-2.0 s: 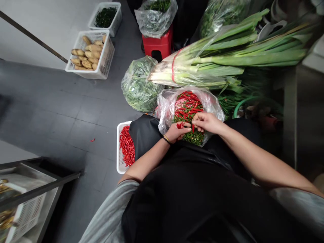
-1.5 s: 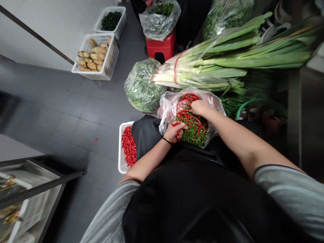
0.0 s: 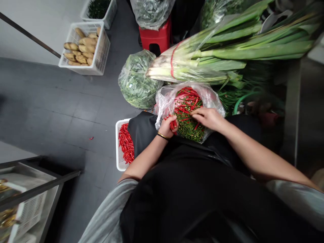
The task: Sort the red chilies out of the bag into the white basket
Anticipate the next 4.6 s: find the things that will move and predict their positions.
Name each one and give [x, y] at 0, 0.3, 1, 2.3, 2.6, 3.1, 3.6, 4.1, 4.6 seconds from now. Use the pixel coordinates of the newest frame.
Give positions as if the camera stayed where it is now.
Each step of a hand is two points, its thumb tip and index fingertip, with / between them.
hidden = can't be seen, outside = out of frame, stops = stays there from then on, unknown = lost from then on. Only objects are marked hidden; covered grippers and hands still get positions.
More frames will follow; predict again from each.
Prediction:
handful of red chilies: [173, 124] [172, 128] [172, 123] [177, 130] [161, 129] hidden hidden hidden hidden
left hand: [179, 116]/[173, 120] [181, 121]/[176, 122] [181, 118]/[178, 115] [186, 123]/[185, 125] [169, 128]/[165, 127] [128, 127]/[126, 123] [193, 133]/[192, 137] [195, 135]/[189, 141] [188, 124]/[183, 126]
right hand: [191, 118]/[188, 119] [196, 123]/[195, 122] [185, 119]/[184, 117] [191, 127]/[193, 128] [191, 120]/[189, 120] [200, 115]/[202, 112] [191, 133]/[194, 139] [190, 139]/[195, 143] [190, 120]/[193, 118]

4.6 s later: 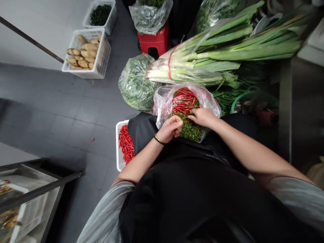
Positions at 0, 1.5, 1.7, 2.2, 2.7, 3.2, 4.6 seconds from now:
handful of red chilies: hidden [178, 105] [179, 103] [180, 98] [172, 108] [179, 107] [179, 106]
left hand: [185, 122]/[180, 124] [184, 108]/[184, 107] [184, 108]/[186, 106] [187, 103]/[184, 103] [175, 100]/[175, 104] [192, 105]/[182, 110] [194, 104]/[188, 107]
right hand: [188, 119]/[191, 117] [187, 107]/[188, 105] [190, 104]/[190, 104] [186, 103]/[188, 105] [194, 105]/[190, 104] [189, 115]/[191, 116] [186, 115]/[192, 122]

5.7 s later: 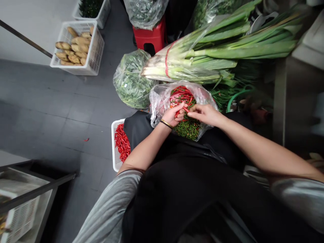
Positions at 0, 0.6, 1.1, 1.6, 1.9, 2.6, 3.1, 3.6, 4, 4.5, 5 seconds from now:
handful of red chilies: [177, 111] [175, 111] [184, 113] [178, 112] [177, 106] [169, 105] [178, 111] [170, 111] [171, 112] [172, 113] [174, 112]
left hand: [188, 103]/[187, 108] [183, 98]/[180, 107] [197, 117]/[192, 114] [192, 110]/[184, 112] [191, 100]/[183, 106] [176, 91]/[174, 97] [193, 109]/[187, 109] [178, 100]/[174, 103] [180, 104]/[175, 105] [186, 108]/[180, 110] [188, 107]/[181, 110]
right hand: [187, 115]/[190, 116] [199, 128]/[199, 127] [197, 119]/[197, 121] [191, 122]/[195, 122] [188, 114]/[191, 116] [188, 120]/[190, 120] [189, 109]/[192, 111] [182, 120]/[186, 119] [210, 100]/[211, 100] [196, 123]/[197, 122] [182, 115]/[184, 116]

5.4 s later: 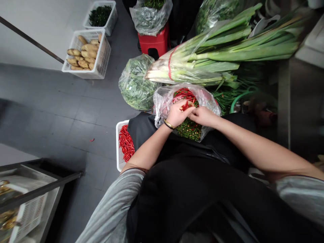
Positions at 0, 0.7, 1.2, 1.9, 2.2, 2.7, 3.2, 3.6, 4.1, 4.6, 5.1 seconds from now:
handful of red chilies: [184, 107] [177, 112] [166, 108] [171, 109] [175, 110] [178, 111] [175, 110] [170, 109] [175, 110] [176, 108] [170, 109]
left hand: [192, 105]/[186, 105] [190, 113]/[183, 110] [176, 104]/[170, 107] [179, 104]/[173, 108] [186, 108]/[180, 108] [190, 108]/[184, 110] [188, 110]/[183, 108] [181, 106]/[175, 107] [183, 108]/[180, 108] [185, 106]/[181, 106] [179, 106]/[176, 106]
right hand: [187, 116]/[192, 119] [184, 107]/[187, 109] [174, 108]/[175, 107] [185, 113]/[185, 112] [187, 108]/[192, 108] [186, 105]/[187, 102] [184, 107]/[187, 109] [184, 115]/[187, 113] [183, 102]/[182, 101] [182, 101]/[182, 102] [183, 115]/[184, 113]

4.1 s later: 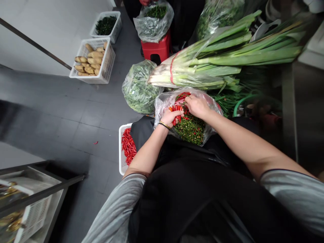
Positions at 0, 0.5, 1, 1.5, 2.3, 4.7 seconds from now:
left hand: [185, 111]/[182, 111] [187, 110]/[183, 109] [181, 110]/[178, 110] [184, 107]/[179, 109] [125, 126]/[123, 125] [191, 125]/[194, 118]
right hand: [185, 106]/[184, 104] [184, 104]/[184, 106] [185, 119]/[187, 117] [180, 115]/[182, 112] [170, 122]/[170, 110] [199, 121]/[191, 104]

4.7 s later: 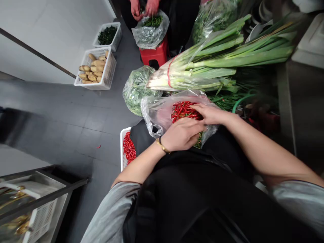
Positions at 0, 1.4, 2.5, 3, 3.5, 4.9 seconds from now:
handful of red chilies: hidden hidden [180, 123] [181, 124] [185, 135] [172, 120]
left hand: [186, 128]/[189, 120] [170, 115]/[171, 113] [184, 110]/[182, 118] [189, 125]/[183, 126] [189, 140]/[187, 141] [178, 116]/[179, 117]
right hand: [196, 123]/[188, 106] [185, 110]/[189, 109] [181, 115]/[187, 118] [183, 119]/[185, 120] [181, 130]/[187, 133] [195, 118]/[194, 118]

